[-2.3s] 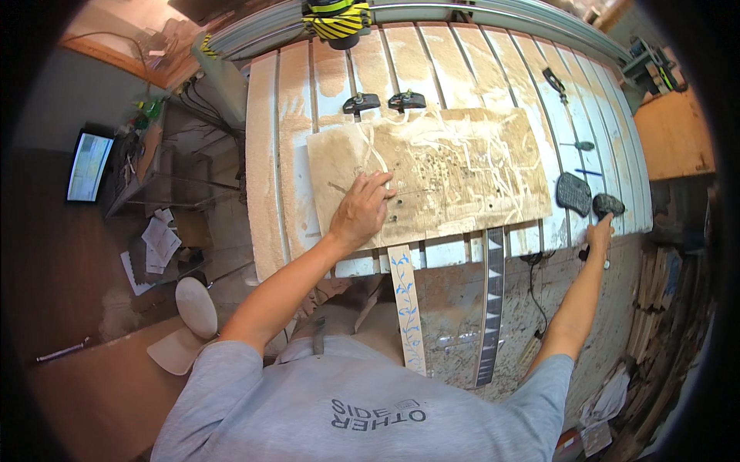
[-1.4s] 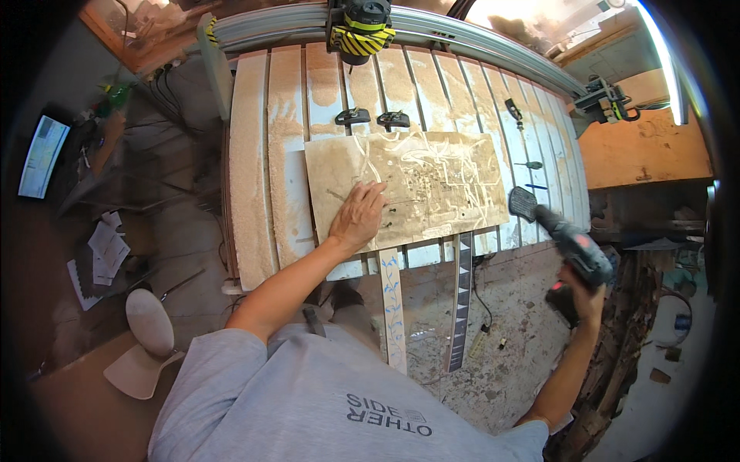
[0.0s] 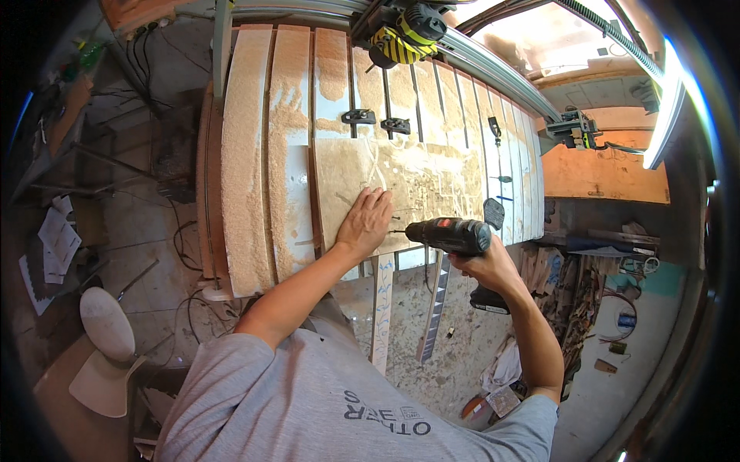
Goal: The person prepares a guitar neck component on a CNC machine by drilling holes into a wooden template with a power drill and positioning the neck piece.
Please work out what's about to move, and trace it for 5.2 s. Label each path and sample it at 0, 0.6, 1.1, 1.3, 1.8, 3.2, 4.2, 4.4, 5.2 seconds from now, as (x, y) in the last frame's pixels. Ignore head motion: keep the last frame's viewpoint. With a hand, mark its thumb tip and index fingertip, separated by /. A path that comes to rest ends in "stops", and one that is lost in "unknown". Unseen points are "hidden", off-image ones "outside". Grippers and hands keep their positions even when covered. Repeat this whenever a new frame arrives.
black cordless drill: (460, 238) (454, 241) (452, 252) (452, 253) (448, 255) (447, 225) (445, 239) (446, 238) (449, 244)
right hand: (456, 259)/(454, 244) (455, 262)/(450, 246) (457, 270)/(445, 244) (457, 269)/(445, 241) (452, 268)/(442, 238) (440, 253)/(435, 226) (435, 260)/(436, 237) (436, 260)/(437, 237) (439, 266)/(438, 243)

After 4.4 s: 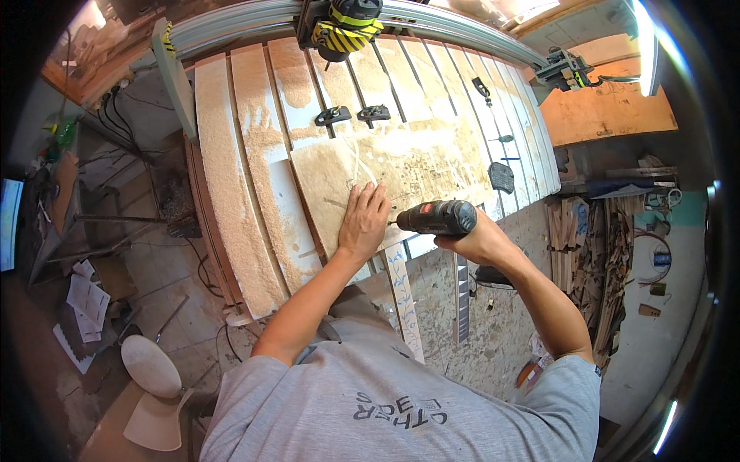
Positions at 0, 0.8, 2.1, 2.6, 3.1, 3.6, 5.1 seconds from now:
black cordless drill: (446, 219) (451, 225) (443, 225) (437, 217) (439, 216) (483, 281) (444, 223)
left hand: (380, 213)/(383, 202) (382, 215)/(385, 203) (379, 219)/(383, 206) (379, 217)/(383, 203) (379, 225)/(380, 204) (359, 247)/(379, 229) (378, 229)/(378, 216)
right hand: (440, 244)/(437, 219) (445, 250)/(439, 226) (458, 242)/(453, 229) (457, 226)/(448, 213) (460, 234)/(458, 223) (464, 299)/(472, 287) (441, 245)/(442, 226)

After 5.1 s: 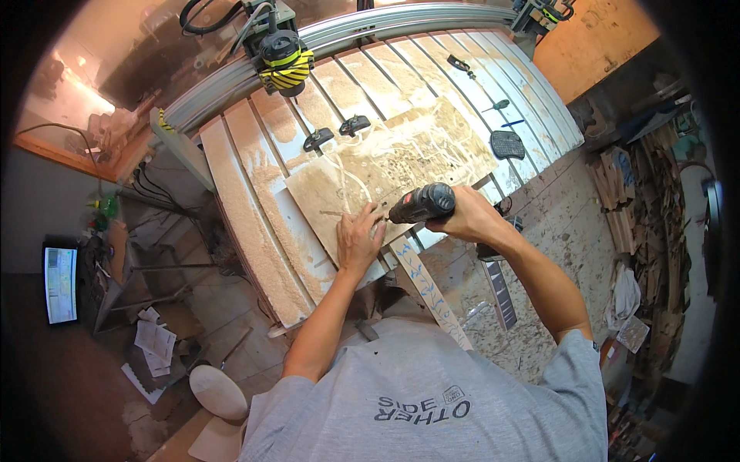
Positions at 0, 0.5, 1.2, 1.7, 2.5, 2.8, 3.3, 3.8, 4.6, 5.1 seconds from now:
black cordless drill: (431, 203) (427, 201) (435, 215) (431, 210) (443, 215) (440, 214) (439, 215) (436, 215) (436, 209) (410, 195)
left hand: (383, 227)/(380, 215) (385, 228)/(385, 220) (390, 230)/(389, 220) (393, 232)/(388, 223) (394, 234)/(389, 224) (391, 232)/(388, 225) (393, 232)/(389, 223) (393, 232)/(388, 217) (390, 229)/(387, 216) (380, 248)/(387, 252)
right hand: (433, 226)/(433, 208) (426, 222)/(421, 205) (435, 236)/(423, 206) (430, 230)/(419, 198) (455, 232)/(447, 215) (451, 228)/(443, 212) (449, 224)/(447, 211) (444, 224)/(444, 210) (452, 200)/(438, 191) (436, 190)/(423, 185)

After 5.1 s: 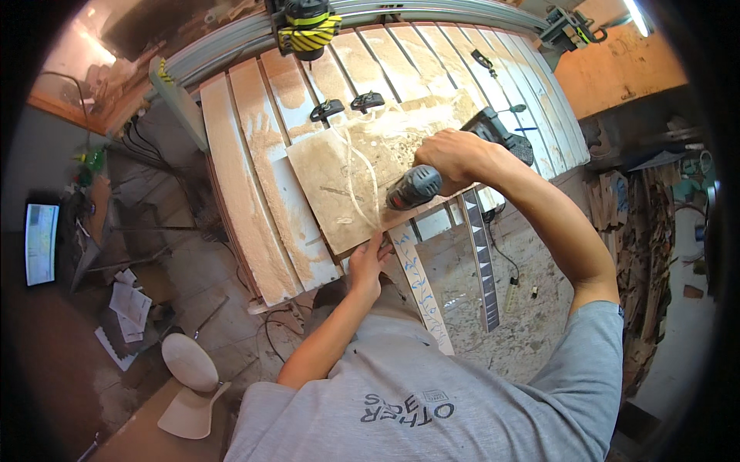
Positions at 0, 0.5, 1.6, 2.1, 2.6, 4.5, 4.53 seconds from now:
black cordless drill: (421, 185) (417, 183) (419, 176) (427, 173) (410, 170) (421, 190) (424, 191)
left hand: (377, 233)/(383, 238) (365, 228)/(368, 230) (363, 227)/(365, 223) (364, 228)/(365, 223) (382, 237)/(377, 216) (356, 159)/(367, 166) (361, 164)/(372, 170)
right hand: (449, 184)/(435, 176) (441, 197)/(433, 181) (431, 208)/(426, 188) (437, 206)/(430, 184) (420, 209)/(428, 193) (425, 221)/(434, 198) (426, 221)/(435, 197)

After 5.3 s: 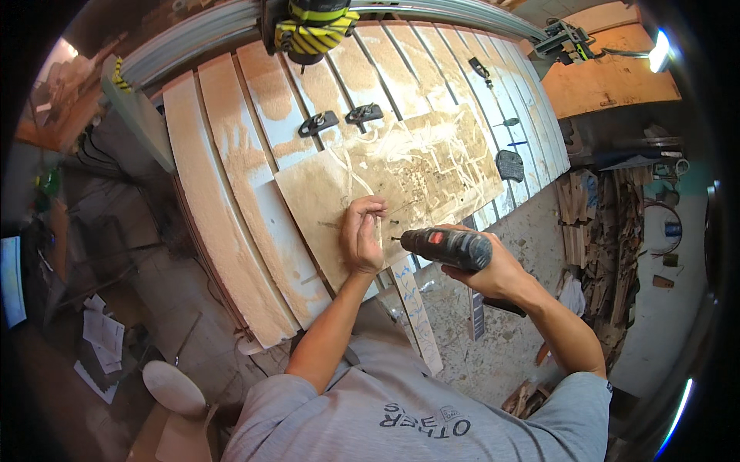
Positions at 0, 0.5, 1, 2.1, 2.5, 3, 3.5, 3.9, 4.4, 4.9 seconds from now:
black cordless drill: (456, 248) (456, 256) (450, 258) (453, 255) (457, 248) (472, 245) (435, 190) (442, 188) stops
left hand: (367, 217)/(376, 205) (369, 217)/(374, 207) (365, 221)/(372, 211) (367, 214)/(379, 209) (360, 201)/(373, 195) (373, 204)/(385, 201) (361, 197)/(369, 192) (350, 197)/(356, 192) stops
right hand: (447, 274)/(439, 230) (446, 279)/(441, 237) (459, 285)/(441, 236) (460, 281)/(447, 228) (464, 271)/(467, 255) (465, 270)/(468, 257) (440, 191)/(438, 172) (415, 237)/(423, 228) (389, 233)/(395, 219) (360, 291)/(351, 273)

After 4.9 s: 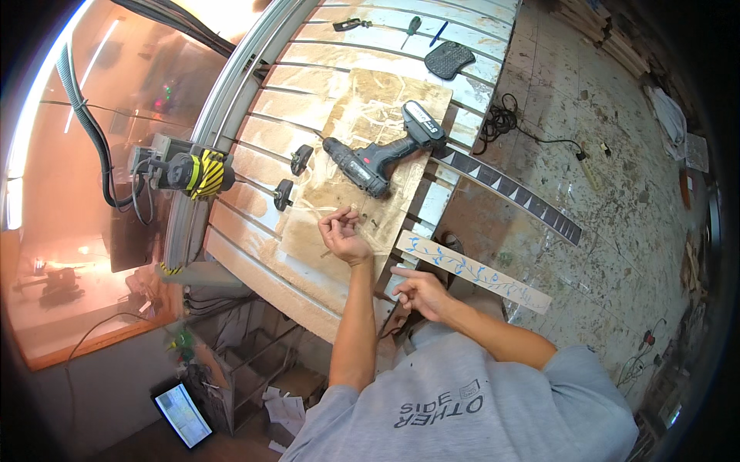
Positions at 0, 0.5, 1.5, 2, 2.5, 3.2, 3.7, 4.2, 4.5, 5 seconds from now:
left hand: (332, 220)/(335, 213) (327, 220)/(334, 214) (333, 217)/(341, 213) (342, 216)/(345, 210) (345, 216)/(346, 207) (351, 216)/(352, 205) (353, 217)/(355, 205) (358, 220)/(358, 207) (371, 235)/(365, 219) (381, 225)/(376, 222)
right hand: (401, 279)/(393, 267) (385, 256)/(387, 274) (386, 260)/(388, 275) (377, 226)/(375, 222) (384, 225)/(375, 220) (431, 260)/(422, 224) stops

